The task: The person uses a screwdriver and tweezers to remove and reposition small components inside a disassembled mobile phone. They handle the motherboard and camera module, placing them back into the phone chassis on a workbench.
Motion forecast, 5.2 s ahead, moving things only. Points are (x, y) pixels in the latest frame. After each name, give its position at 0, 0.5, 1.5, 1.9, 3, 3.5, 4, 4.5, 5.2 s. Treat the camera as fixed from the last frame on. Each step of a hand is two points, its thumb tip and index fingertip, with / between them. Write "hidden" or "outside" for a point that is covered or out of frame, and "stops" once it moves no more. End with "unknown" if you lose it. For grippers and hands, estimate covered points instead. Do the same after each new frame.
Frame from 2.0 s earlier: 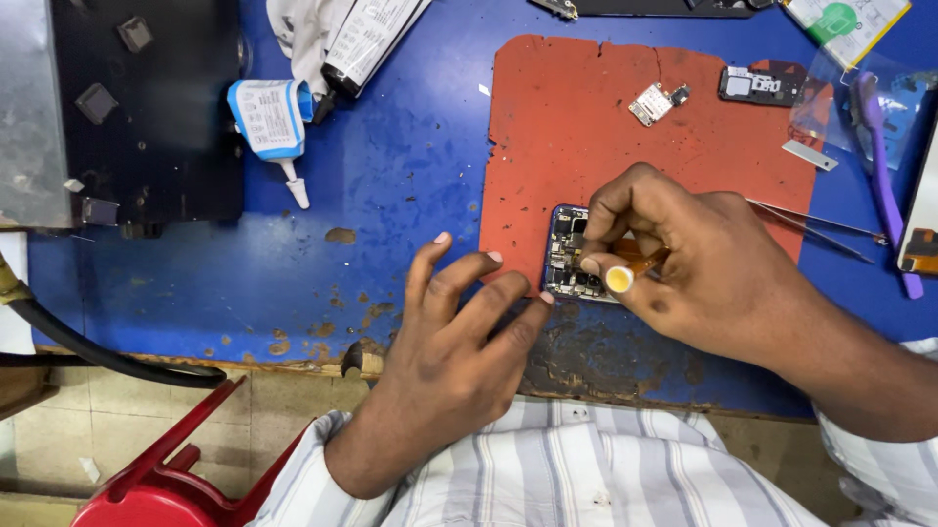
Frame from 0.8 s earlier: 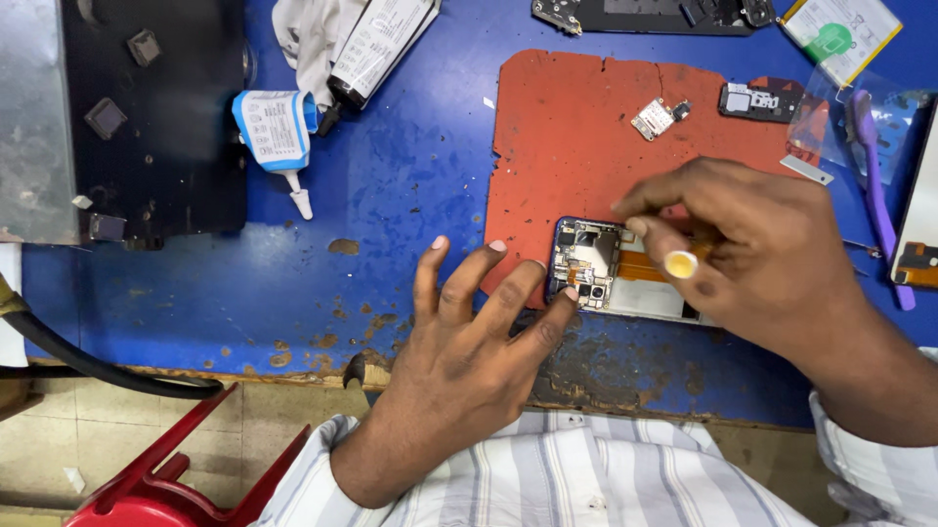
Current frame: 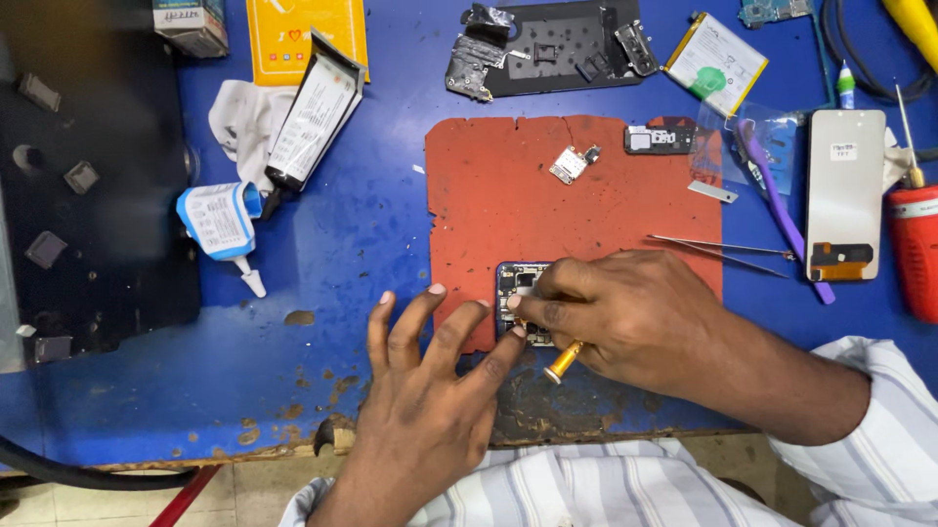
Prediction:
gold precision screwdriver: (573, 350) (561, 347) (752, 217) (735, 214) (645, 339) (637, 338) (629, 337) (723, 253) (651, 268)
opened phone chassis: (550, 305) (544, 303) (585, 304) stops
left hand: (482, 388)/(516, 336) (481, 385)/(517, 332) (511, 360)/(517, 304) (537, 356)/(538, 299) (530, 342)/(540, 289) stops
right hand: (564, 337)/(526, 305) (564, 330)/(523, 305) (755, 177)/(689, 211) (660, 219)/(666, 207) (598, 315)/(571, 279) (596, 308)/(572, 280) (601, 303)/(572, 273) (720, 229)/(660, 249) (598, 284)/(612, 266)

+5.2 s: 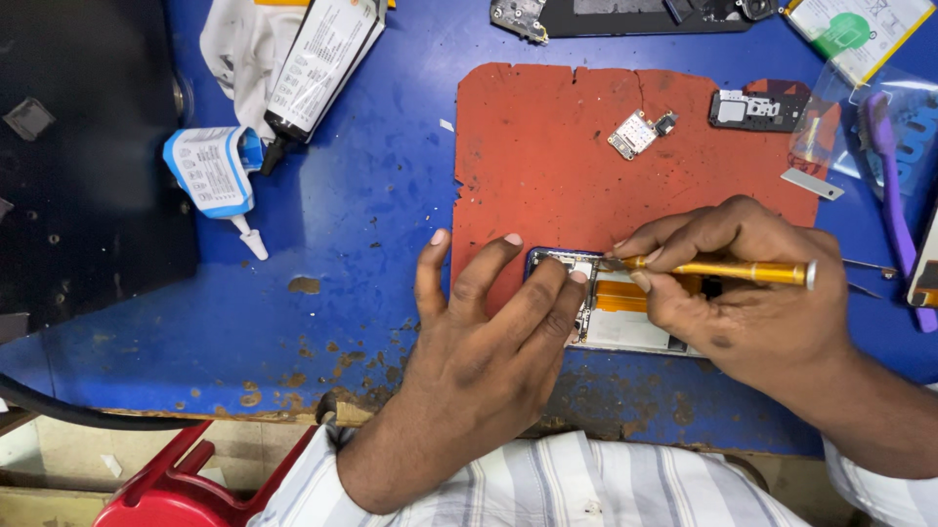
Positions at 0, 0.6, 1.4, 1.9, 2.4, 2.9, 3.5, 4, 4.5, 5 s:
gold precision screwdriver: (718, 269) (709, 272) (699, 274) (699, 274) (704, 277) (703, 284) (693, 270) (692, 261) outside (781, 218)
metal tweezers: (859, 275) (859, 275) (859, 275) (859, 275) (859, 275) (859, 275) (859, 275) (859, 275) (859, 275) (833, 262)
left hand: (554, 334)/(576, 282) (556, 335)/(574, 283) (585, 339)/(580, 273) (583, 335)/(575, 272) (580, 345)/(577, 284) (581, 346)/(579, 286) (570, 340)/(570, 284) (569, 335)/(571, 278) (563, 347)/(565, 260) (552, 355)/(556, 253)
right hand: (648, 279)/(669, 261) (643, 281)/(661, 264) (638, 283)/(653, 266) (640, 285)/(654, 265) (640, 282)/(658, 265) (639, 287)/(658, 275) (639, 284)/(646, 271) (635, 276)/(645, 259) outside/(915, 137) (729, 241)/(729, 197)

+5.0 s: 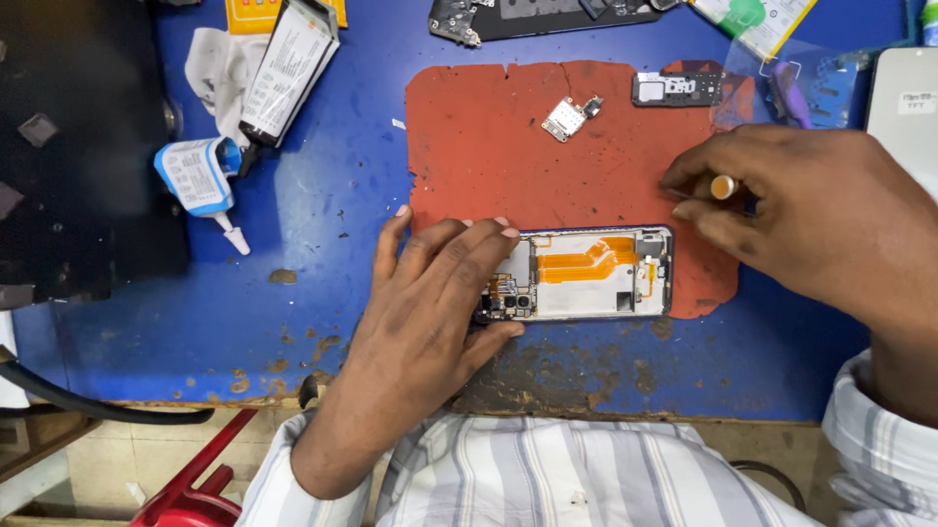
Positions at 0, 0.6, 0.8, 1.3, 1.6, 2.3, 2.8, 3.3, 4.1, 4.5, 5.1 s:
gold precision screwdriver: (725, 190) (820, 145) (813, 157) (805, 183) (798, 198) (790, 216) (796, 226) (626, 369) (616, 377) (611, 375) (623, 375)
metal tweezers: (747, 215) (737, 210) (713, 188) (725, 192) (734, 195) (751, 202) (742, 190) (734, 210) stops
left hand: (516, 332)/(506, 232) (498, 341)/(478, 228) (486, 343)/(480, 254) (484, 330)/(494, 283) (493, 348)/(504, 330) (479, 356)/(491, 329) (471, 362)/(488, 330) (470, 362)/(490, 329) (471, 362)/(491, 329) (471, 361)/(491, 327) (469, 359)/(484, 331)
right hand: (681, 216)/(677, 175) (723, 137)/(734, 149) (729, 147)/(737, 150) (722, 171)/(737, 166) (710, 184)/(722, 170) (703, 199)/(708, 183) (714, 214)/(709, 191) (602, 352)/(554, 322) (591, 353)/(546, 321) (595, 353)/(551, 318) (588, 353)/(557, 321)

